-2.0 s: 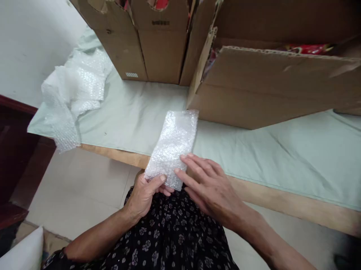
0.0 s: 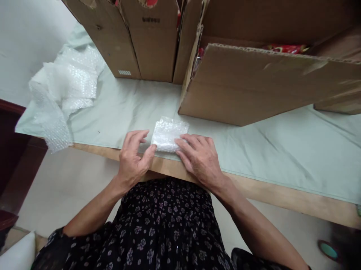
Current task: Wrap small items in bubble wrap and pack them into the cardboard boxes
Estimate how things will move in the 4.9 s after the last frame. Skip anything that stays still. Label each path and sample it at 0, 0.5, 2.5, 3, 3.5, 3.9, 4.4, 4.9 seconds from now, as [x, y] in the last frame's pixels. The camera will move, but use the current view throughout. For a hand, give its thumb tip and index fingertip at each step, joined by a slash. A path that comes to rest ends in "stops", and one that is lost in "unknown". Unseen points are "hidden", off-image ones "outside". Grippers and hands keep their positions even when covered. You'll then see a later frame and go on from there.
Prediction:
bubble wrap sheet: [169, 136] [167, 153] [290, 86] [302, 80] [318, 74] [318, 74] [240, 116] outside
cardboard box with rice cracker pack: [265, 69] [265, 69] [265, 69] [265, 69] [265, 69] [264, 74] [167, 94] outside
left hand: [153, 145]/[151, 134] [175, 165]/[174, 146] [219, 96]/[238, 93] [216, 97]/[234, 96] [211, 98]/[253, 49] [211, 106]/[201, 74] [152, 133]/[139, 114] [256, 150]/[274, 116]
right hand: [179, 149]/[176, 142] [182, 164]/[175, 158] [282, 39]/[294, 71] unknown

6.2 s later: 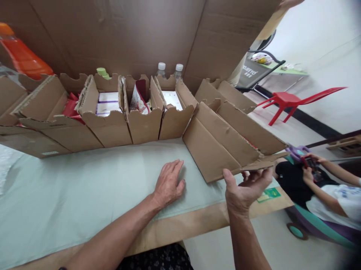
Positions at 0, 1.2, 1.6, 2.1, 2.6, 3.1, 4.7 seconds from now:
cardboard box with rice cracker pack: [231, 144] [208, 110] [198, 108] stops
cardboard box with white carton: [175, 107] [175, 107] [171, 106] [234, 190] [126, 162] [119, 140] [117, 141]
left hand: [181, 181]/[184, 161] [181, 181]/[185, 166] [175, 172]/[177, 157] [167, 184]/[160, 155] [101, 200]/[85, 179] [100, 188]/[78, 169] outside
right hand: [220, 168]/[264, 158] [188, 149]/[190, 135] [177, 119]/[174, 116] [275, 236]/[305, 209] [165, 180]/[166, 165] [150, 163]/[153, 164] unknown

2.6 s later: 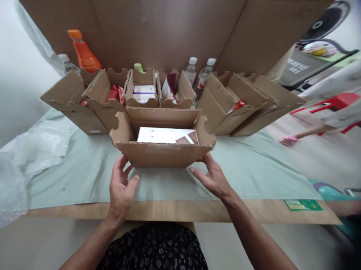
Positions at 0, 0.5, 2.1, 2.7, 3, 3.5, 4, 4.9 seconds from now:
cardboard box with white carton: [164, 140] [157, 127] [152, 126] stops
bubble wrap sheet: [10, 191] [10, 191] outside [131, 179] [135, 178] [132, 178] [150, 173] [150, 187]
left hand: [137, 171]/[126, 153] [133, 164]/[118, 146] [4, 191]/[11, 190] [140, 184]/[143, 171] [141, 191]/[141, 177] [96, 170]/[93, 168] [113, 175]/[105, 160] [98, 194]/[97, 176]
right hand: [191, 166]/[192, 154] [175, 152]/[176, 153] unknown

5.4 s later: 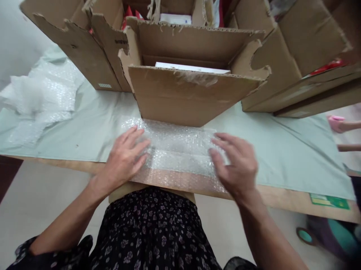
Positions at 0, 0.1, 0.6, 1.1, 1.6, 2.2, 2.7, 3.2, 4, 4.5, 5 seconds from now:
bubble wrap sheet: [176, 156] [172, 153] [173, 157] [169, 164] [181, 168] [178, 163] [146, 165] [128, 137] [118, 129] [123, 131] [120, 140]
left hand: [146, 151]/[151, 141] [154, 159]/[160, 147] [151, 171]/[153, 149] [134, 183]/[149, 173] [124, 160]/[123, 160] [132, 149]/[125, 144] [97, 125]/[97, 113] [116, 117]/[121, 107] [111, 152]/[103, 132] [114, 149]/[115, 137] [113, 164]/[115, 161]
right hand: [208, 147]/[204, 139] [184, 165]/[183, 150] [214, 194]/[224, 169] [223, 195]/[217, 193] [238, 171]/[237, 174] [221, 167]/[227, 163] [189, 187]/[188, 168] [147, 156]/[137, 155] [130, 149]/[142, 126] [130, 161]/[123, 151] [132, 154]/[129, 152]

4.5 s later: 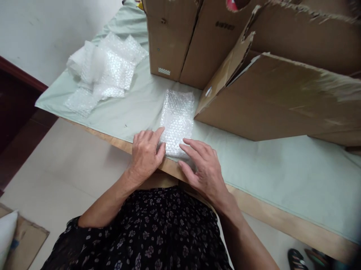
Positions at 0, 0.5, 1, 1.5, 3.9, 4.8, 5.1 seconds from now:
cardboard box with white carton: [285, 81] [285, 81] [285, 81] [285, 81] [285, 81] outside outside
bubble wrap sheet: [177, 124] [174, 134] [172, 131] [171, 131] [272, 58] [276, 110] [253, 145]
left hand: [162, 141]/[165, 129] [163, 157]/[166, 155] [166, 152]/[167, 141] [165, 131]/[162, 123] [233, 101]/[222, 46] [260, 173]/[257, 123] [242, 198]/[237, 155]
right hand: [180, 158]/[175, 146] [185, 152]/[179, 149] [180, 151]/[175, 147] [178, 144]/[172, 134] outside outside outside

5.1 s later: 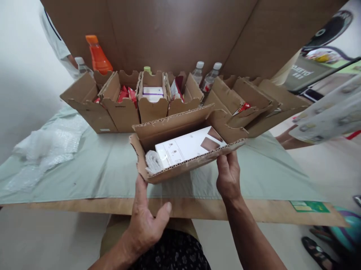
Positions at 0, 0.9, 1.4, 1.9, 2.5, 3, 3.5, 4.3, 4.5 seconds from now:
cardboard box with white carton: [187, 146] [226, 128] [224, 118] [218, 107] [216, 100] stops
bubble wrap sheet: [153, 160] [220, 147] [223, 132] hidden hidden hidden hidden hidden hidden
cardboard box with maroon and white pouch: [183, 92] [183, 92] [183, 92] [183, 92] [183, 92] [183, 92] [183, 108] [182, 154] [179, 154]
left hand: [166, 202]/[145, 171] [220, 205]/[226, 167] [230, 184]/[232, 150] [221, 160]/[221, 138] [184, 153]/[186, 151] [171, 145]/[176, 144] [149, 134]/[152, 133] [158, 208]/[145, 185] [164, 206]/[149, 181]

